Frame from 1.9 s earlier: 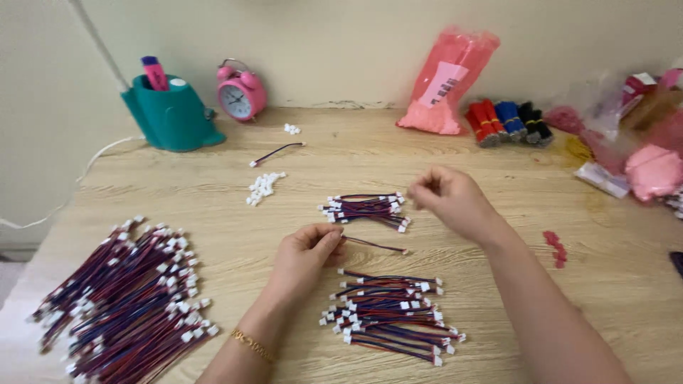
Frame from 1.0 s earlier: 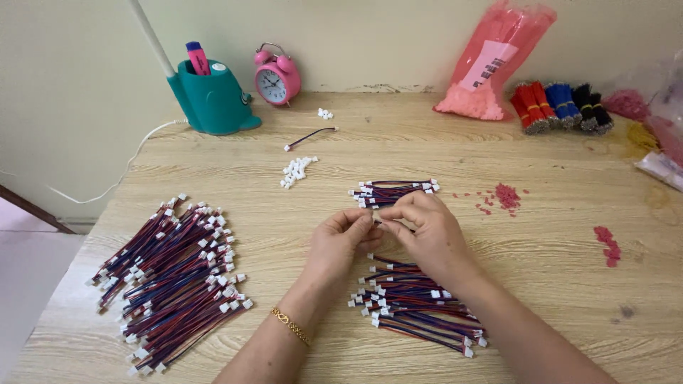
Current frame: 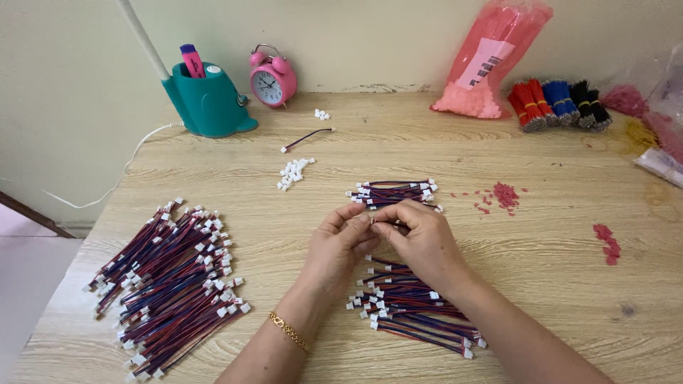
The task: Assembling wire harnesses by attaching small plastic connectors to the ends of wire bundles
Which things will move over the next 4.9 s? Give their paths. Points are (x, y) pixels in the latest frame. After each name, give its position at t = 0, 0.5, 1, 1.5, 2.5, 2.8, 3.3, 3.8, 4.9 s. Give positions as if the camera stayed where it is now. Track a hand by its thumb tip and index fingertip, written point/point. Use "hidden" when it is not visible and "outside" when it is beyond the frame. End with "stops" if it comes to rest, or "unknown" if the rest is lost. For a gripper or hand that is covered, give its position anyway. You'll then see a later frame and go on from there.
red and blue wire harness with white connectors: (399, 225) (401, 225) (397, 225) (383, 229) (398, 228) (399, 227) (399, 219) (385, 219) (391, 219)
red and blue wire harness with white connectors: hidden hidden hidden hidden hidden hidden hidden (378, 262) (391, 228)
left hand: (367, 217)/(364, 209) (368, 217)/(369, 214) (370, 215)/(375, 224) (372, 217)/(373, 228) (370, 217)/(375, 227) (371, 218)/(375, 228) (375, 211)/(379, 219) (360, 215)/(359, 203) (350, 215)/(354, 209)
right hand: (372, 225)/(373, 218) (375, 224)/(374, 217) (373, 221)/(367, 216) (373, 227)/(365, 223) (379, 223)/(368, 220) (381, 225)/(373, 219) (380, 216)/(371, 208) (378, 260)/(387, 254) (420, 253)/(413, 250)

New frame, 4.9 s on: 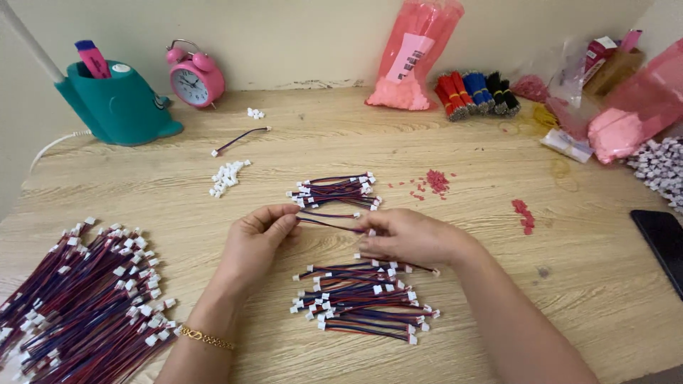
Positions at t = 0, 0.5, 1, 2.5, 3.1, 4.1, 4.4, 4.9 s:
red and blue wire harness with white connectors: (332, 225) (342, 226) (341, 226) (336, 211) (331, 216) (320, 219) stops
left hand: (290, 216)/(295, 210) (301, 219)/(307, 214) (303, 220)/(308, 213) (309, 218)/(311, 211) (309, 218)/(306, 204) (312, 221)/(306, 207) stops
right hand: (361, 246)/(354, 244) (392, 186)/(395, 184) (394, 184)/(398, 189) (317, 217)/(312, 215) (313, 219)/(302, 208) (314, 225)/(295, 207) (314, 225)/(294, 201) (313, 227)/(298, 202)

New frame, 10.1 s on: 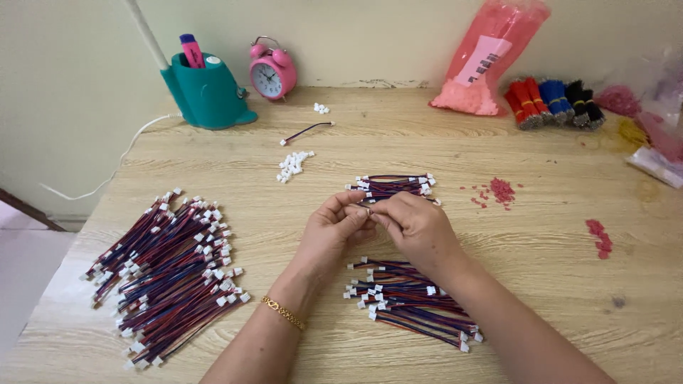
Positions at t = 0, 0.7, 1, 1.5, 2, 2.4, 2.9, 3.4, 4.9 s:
red and blue wire harness with white connectors: (382, 214) (394, 217) (394, 216) (395, 216) (396, 217) (400, 218) (402, 216) (405, 218) (399, 222)

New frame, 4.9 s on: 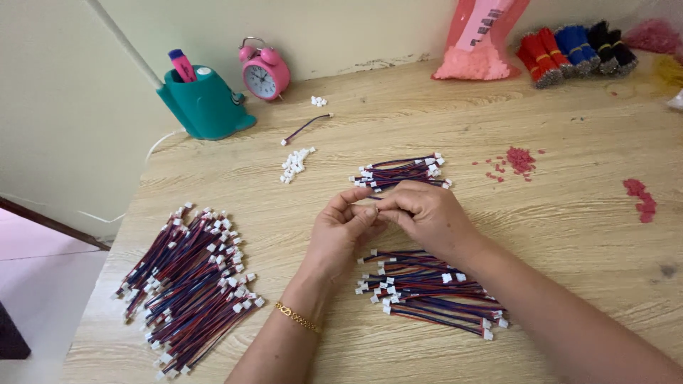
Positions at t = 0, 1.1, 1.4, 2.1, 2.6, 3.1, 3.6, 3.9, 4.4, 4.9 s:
red and blue wire harness with white connectors: (402, 211) (404, 208) (404, 210) (388, 200) stops
red and blue wire harness with white connectors: hidden hidden hidden (452, 248) (444, 252) (407, 221) (419, 202) (415, 206) stops
left hand: (372, 211)/(367, 194) (370, 209)/(366, 190) (371, 209)/(368, 191) (358, 199)/(354, 183) (375, 213)/(374, 189) (393, 223)/(397, 210) (373, 209)/(375, 202) stops
right hand: (377, 208)/(372, 209) (382, 211)/(373, 209) (381, 210)/(371, 209) (412, 178)/(407, 174) (425, 256)/(440, 253) (403, 221)/(405, 222) (484, 162)/(483, 160) (473, 167)/(477, 165) (480, 162)/(481, 159) (474, 158)/(481, 162)

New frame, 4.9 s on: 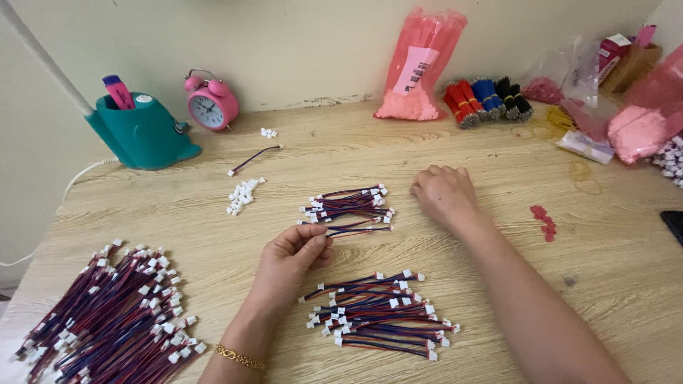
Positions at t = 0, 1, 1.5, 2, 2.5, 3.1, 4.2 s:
red and blue wire harness with white connectors: (359, 230) (339, 231) (353, 234) stops
right hand: (413, 187)/(419, 191) (343, 238)/(335, 227) (334, 238)/(329, 230) (329, 238)/(320, 233) stops

